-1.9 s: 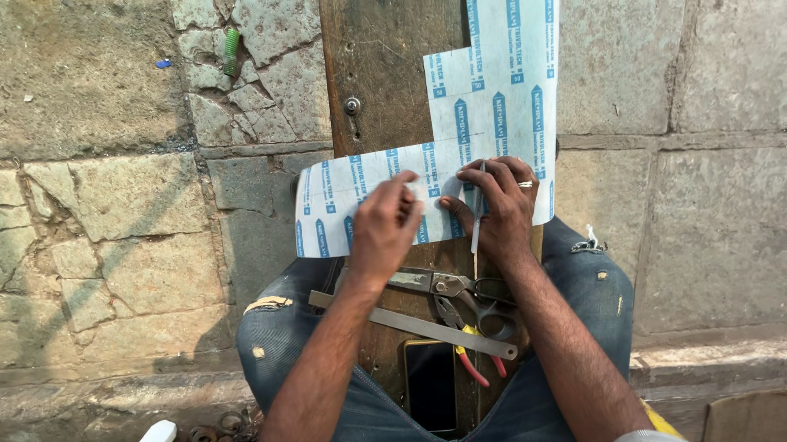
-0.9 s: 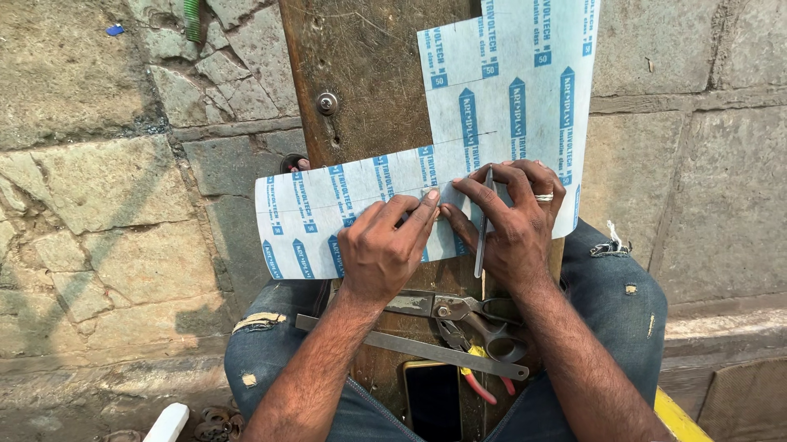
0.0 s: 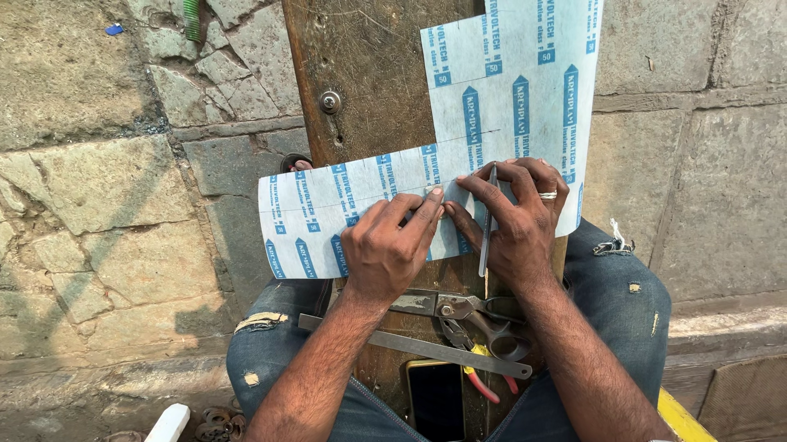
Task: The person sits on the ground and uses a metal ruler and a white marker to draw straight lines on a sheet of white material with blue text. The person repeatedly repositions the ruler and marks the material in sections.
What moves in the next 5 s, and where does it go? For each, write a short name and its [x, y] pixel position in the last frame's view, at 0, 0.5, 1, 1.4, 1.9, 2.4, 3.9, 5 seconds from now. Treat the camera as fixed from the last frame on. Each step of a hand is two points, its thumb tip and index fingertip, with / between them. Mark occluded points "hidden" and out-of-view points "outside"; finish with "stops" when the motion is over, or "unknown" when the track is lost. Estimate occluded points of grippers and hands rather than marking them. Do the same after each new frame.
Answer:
white sheet with blue print: [494, 124] [494, 124] [494, 124] [494, 124] [494, 124] [494, 124] [494, 124] [535, 154]
white marker pen: [487, 222] [488, 224] [489, 224] [510, 267] [486, 268] [477, 264] [470, 269] [601, 214]
left hand: [439, 213]/[437, 191] [438, 215]/[440, 190] [439, 214]/[440, 189] [438, 215]/[438, 188] [440, 217]/[437, 192] [438, 215]/[438, 189] [439, 215]/[438, 192] [401, 224]/[342, 160]
right hand: [448, 209]/[464, 180] [449, 209]/[464, 182] [453, 209]/[469, 185] [490, 224]/[487, 213] [455, 236]/[468, 233] [444, 235]/[457, 241] [444, 235]/[457, 241] [561, 193]/[587, 166]

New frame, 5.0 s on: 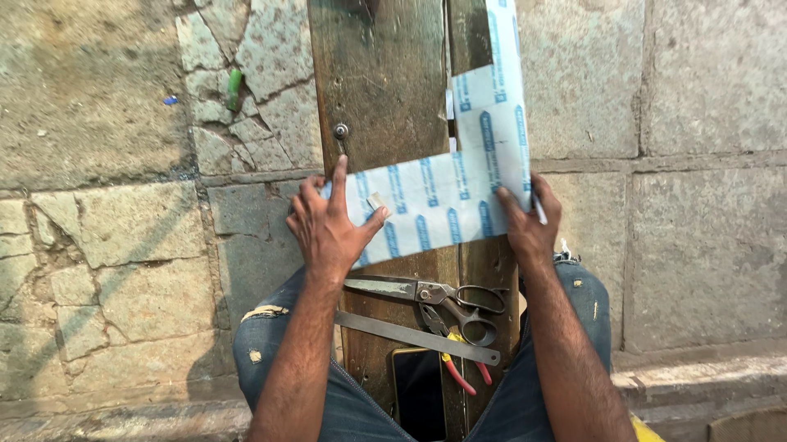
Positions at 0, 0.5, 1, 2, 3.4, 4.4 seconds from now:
white sheet with blue print: [482, 160] [455, 69] [391, 62] [421, 109] [417, 114] [425, 78]
metal ruler: [412, 336] [412, 336] [412, 336] [412, 336] [460, 175] [432, 50]
white marker pen: [536, 203] [486, 166] [483, 212] [464, 180] [515, 246] [483, 127]
small white template piece: [376, 203] hidden hidden [365, 224] hidden hidden
left hand: [385, 219]/[339, 168] [382, 213]/[371, 165] [383, 221]/[374, 191] [375, 226]/[368, 211] [368, 225]/[378, 199] [404, 212]/[407, 188]
right hand: [504, 186]/[522, 170] [478, 135]/[472, 117] [459, 161]/[449, 143] [438, 170]/[453, 137] [514, 247]/[521, 223] [451, 112]/[473, 83]

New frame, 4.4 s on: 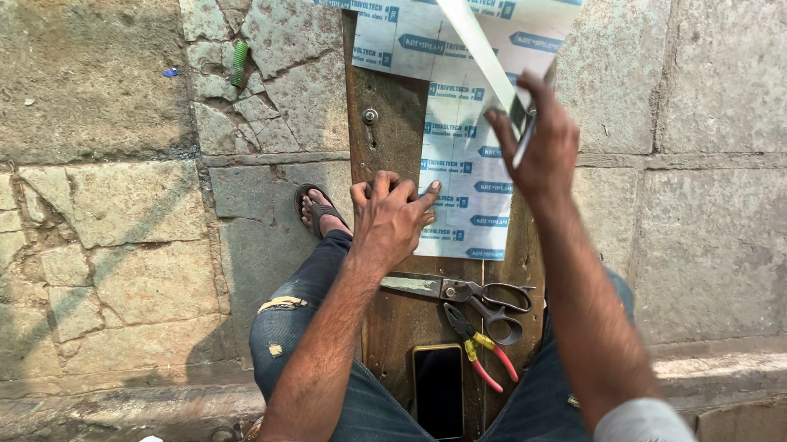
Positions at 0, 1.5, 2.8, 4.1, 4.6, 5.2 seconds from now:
white sheet with blue print: [467, 76] [450, 67] [424, 71] [424, 82] stops
metal ruler: [477, 47] outside [441, 131] [461, 161] stops
white marker pen: [526, 133] [463, 37] [478, 187] [504, 242] [505, 256] [503, 256]
left hand: [433, 217]/[438, 191] [433, 222]/[441, 201] [444, 217]/[438, 177] [457, 222]/[440, 124] stops
right hand: [493, 115]/[519, 85] [478, 17]/outside [457, 189]/[463, 146] [471, 246]/[487, 205] [467, 265]/[488, 220] [467, 266]/[487, 222]

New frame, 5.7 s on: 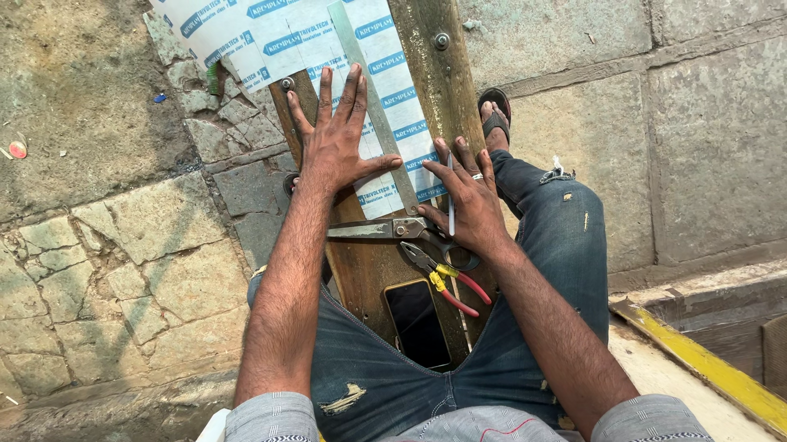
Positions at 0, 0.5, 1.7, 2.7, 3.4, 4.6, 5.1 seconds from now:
left hand: [400, 174]/[362, 82] [398, 176]/[362, 81] [398, 176]/[364, 83] [399, 157]/[366, 83] [399, 158]/[365, 83] [398, 174]/[367, 86] [397, 176]/[367, 86]

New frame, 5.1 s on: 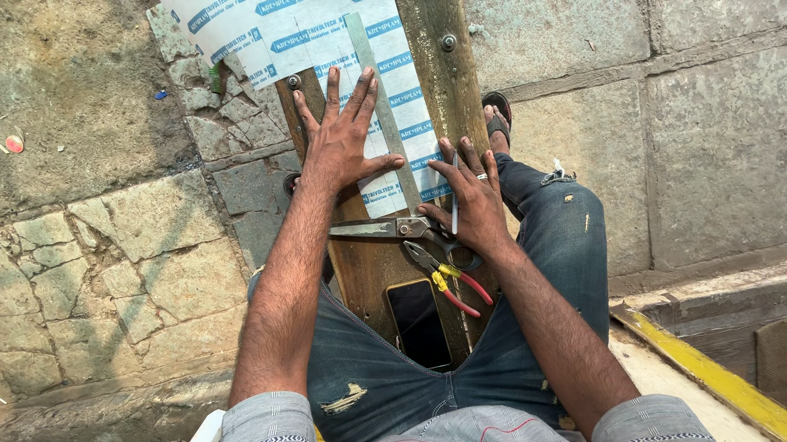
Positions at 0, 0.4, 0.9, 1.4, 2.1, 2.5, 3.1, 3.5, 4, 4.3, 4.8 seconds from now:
white marker pen: [455, 194] [455, 193] [456, 193] [456, 193] [457, 192] [457, 191] [458, 191] [457, 192] [455, 193] [463, 180] [406, 59]
right hand: [419, 211]/[432, 164] [420, 210]/[432, 163] [420, 210]/[432, 162] [420, 210]/[433, 162] [421, 211]/[433, 164] [421, 210]/[434, 164] [421, 209]/[433, 163] [421, 210]/[433, 162] [420, 210]/[432, 163] [433, 171]/[440, 149] [395, 48]/[391, 43]

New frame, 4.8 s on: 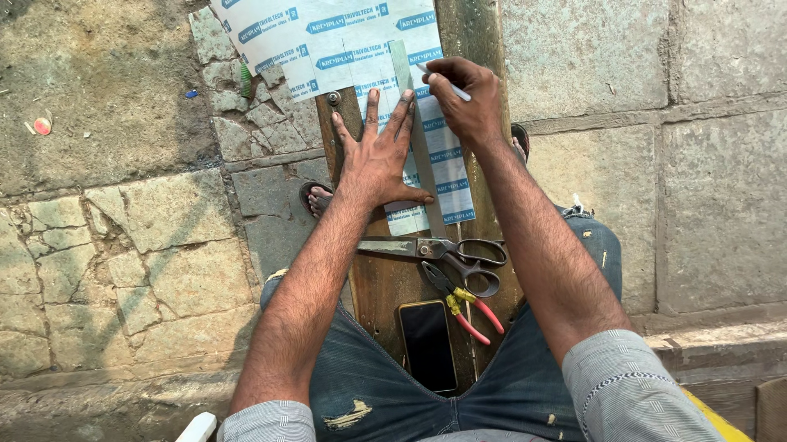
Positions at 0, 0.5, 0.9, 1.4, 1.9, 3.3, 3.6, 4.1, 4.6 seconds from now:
metal ruler: [418, 144] [420, 144] [419, 138] [420, 138] [421, 138] [425, 139] [433, 118] [444, 124] [462, 105]
white marker pen: [445, 83] [447, 98] [468, 203] [470, 203] [453, 76] hidden hidden [515, 134] [515, 148]
small white template piece: hidden hidden hidden hidden hidden hidden [366, 205] [366, 205] [341, 203]
left hand: [427, 207]/[410, 112] [426, 205]/[410, 111] [430, 202]/[412, 104] [432, 203]/[412, 103] [431, 204]/[412, 111] [411, 206]/[393, 169] [412, 215]/[394, 182] [389, 206]/[330, 163] [364, 191]/[333, 155]
right hand: [436, 73]/[432, 67] [435, 91]/[430, 88] [455, 199]/[451, 193] [459, 202]/[457, 203] [441, 67]/[432, 74] [443, 189]/[455, 155] [459, 171]/[470, 139] [474, 173]/[491, 136] [495, 170]/[498, 158]

